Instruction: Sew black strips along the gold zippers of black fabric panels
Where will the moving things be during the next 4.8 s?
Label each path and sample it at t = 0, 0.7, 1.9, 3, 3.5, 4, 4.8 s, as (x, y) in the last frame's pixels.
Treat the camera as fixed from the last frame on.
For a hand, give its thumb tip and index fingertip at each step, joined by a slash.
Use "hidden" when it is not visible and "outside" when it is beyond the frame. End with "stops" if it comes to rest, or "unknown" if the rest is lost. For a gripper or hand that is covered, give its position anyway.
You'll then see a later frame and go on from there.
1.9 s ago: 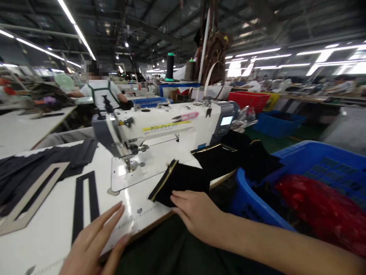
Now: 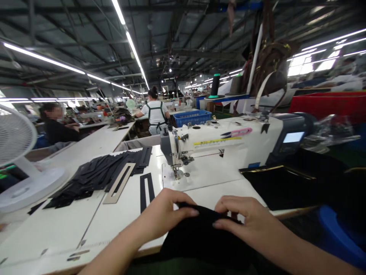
black fabric panel with gold zipper: (200, 237) (199, 199) (195, 186) (189, 177) (192, 188) (197, 180) (205, 181)
black slotted strip: (147, 192) (147, 192) (147, 192) hidden (179, 210) (179, 202) (180, 201)
left hand: (196, 214)/(198, 211) (189, 217)/(183, 192) (188, 214)/(183, 179) unknown
right hand: (215, 221)/(216, 223) (198, 195)/(197, 183) (193, 196)/(185, 185) (186, 191)/(177, 180) (186, 197)/(177, 185) (185, 194)/(177, 181) (187, 193)/(180, 179)

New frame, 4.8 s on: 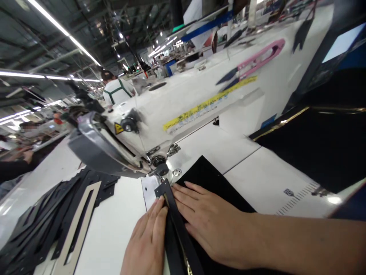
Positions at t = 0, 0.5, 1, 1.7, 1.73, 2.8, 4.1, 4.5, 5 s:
black fabric panel with gold zipper: (212, 214) (204, 217) (198, 195) (198, 198) (199, 198) (204, 199) (202, 194) (197, 181) (189, 171)
black slotted strip: (177, 233) (176, 237) (175, 215) (174, 216) (175, 216) (181, 221) (177, 210) (173, 201) (167, 189)
left hand: (159, 232)/(168, 211) (159, 224)/(168, 207) (161, 205)/(167, 191) (160, 205)/(169, 191) (160, 205)/(169, 192) (159, 201)/(168, 188) (164, 214)/(172, 202) (164, 210)/(169, 196) (161, 198)/(167, 189)
right hand: (183, 227)/(164, 201) (187, 221)/(162, 205) (184, 201)/(162, 187) (183, 201)/(163, 189) (183, 201)/(163, 189) (180, 198)/(164, 185) (198, 266)/(186, 254) (187, 237)/(178, 230) (176, 210)/(176, 213)

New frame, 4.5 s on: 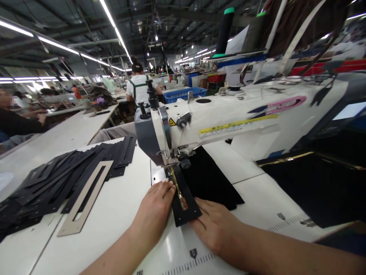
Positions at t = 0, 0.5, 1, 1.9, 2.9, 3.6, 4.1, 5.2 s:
black fabric panel with gold zipper: (206, 182) (200, 172) (200, 169) (195, 171) (198, 171) (197, 171) (198, 162) (194, 162)
black slotted strip: (181, 193) (176, 181) (174, 178) (175, 186) (178, 178) (175, 179) (175, 174) (173, 171)
left hand: (170, 198)/(177, 188) (170, 188)/(176, 182) (165, 192)/(175, 186) (167, 203)/(172, 189) (167, 194)/(178, 185) (171, 196)/(179, 192) (171, 186)/(177, 183) (169, 181)/(173, 181)
right hand: (192, 221)/(183, 216) (184, 199)/(181, 203) (176, 193)/(177, 192) (185, 183)/(165, 186) unknown

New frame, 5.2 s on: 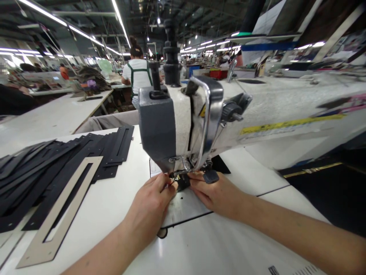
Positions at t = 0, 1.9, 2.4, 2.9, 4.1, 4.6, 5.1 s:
black fabric panel with gold zipper: (209, 167) (244, 206) (228, 219) (232, 221) (225, 216) (224, 216) (218, 208)
black slotted strip: (180, 177) (201, 201) (215, 194) (215, 181) (217, 174) (217, 172) (213, 167)
left hand: (175, 190)/(180, 190) (163, 197)/(176, 205) outside/(246, 247) (190, 214)/(197, 211) (173, 195)/(180, 190) (177, 192)/(181, 191) (174, 186)/(177, 187)
right hand: (193, 186)/(186, 190) (209, 222)/(224, 205) unknown

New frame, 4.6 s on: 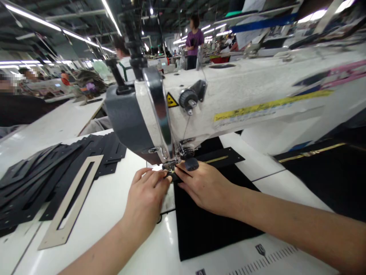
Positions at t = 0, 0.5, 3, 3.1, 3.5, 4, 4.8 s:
black fabric panel with gold zipper: (213, 202) (207, 195) (236, 233) (222, 223) (212, 216) (213, 210) (214, 206)
black slotted strip: (207, 162) (203, 157) (173, 213) (178, 226) (181, 220) (180, 212) (182, 213)
left hand: (169, 183)/(173, 182) (166, 178)/(170, 179) (157, 247)/(167, 259) outside (160, 210)/(178, 197) (165, 223)/(180, 193) (166, 218)/(173, 188)

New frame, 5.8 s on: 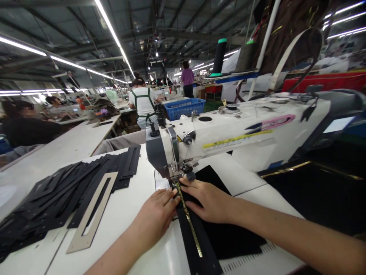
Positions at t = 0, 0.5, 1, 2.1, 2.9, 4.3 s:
black fabric panel with gold zipper: (216, 214) (217, 217) (217, 218) (215, 219) (213, 211) (208, 206)
black slotted strip: (190, 222) (191, 225) (192, 225) (188, 226) (189, 220) (185, 215)
left hand: (174, 210)/(181, 199) (174, 202)/(180, 197) (174, 209)/(182, 198) (173, 207)/(182, 203) (176, 212)/(183, 208) (184, 236)/(191, 232)
right hand: (188, 203)/(179, 192) (187, 208)/(181, 200) (189, 202)/(184, 203) (187, 214)/(178, 197) (187, 207)/(185, 207) (194, 226)/(184, 209)

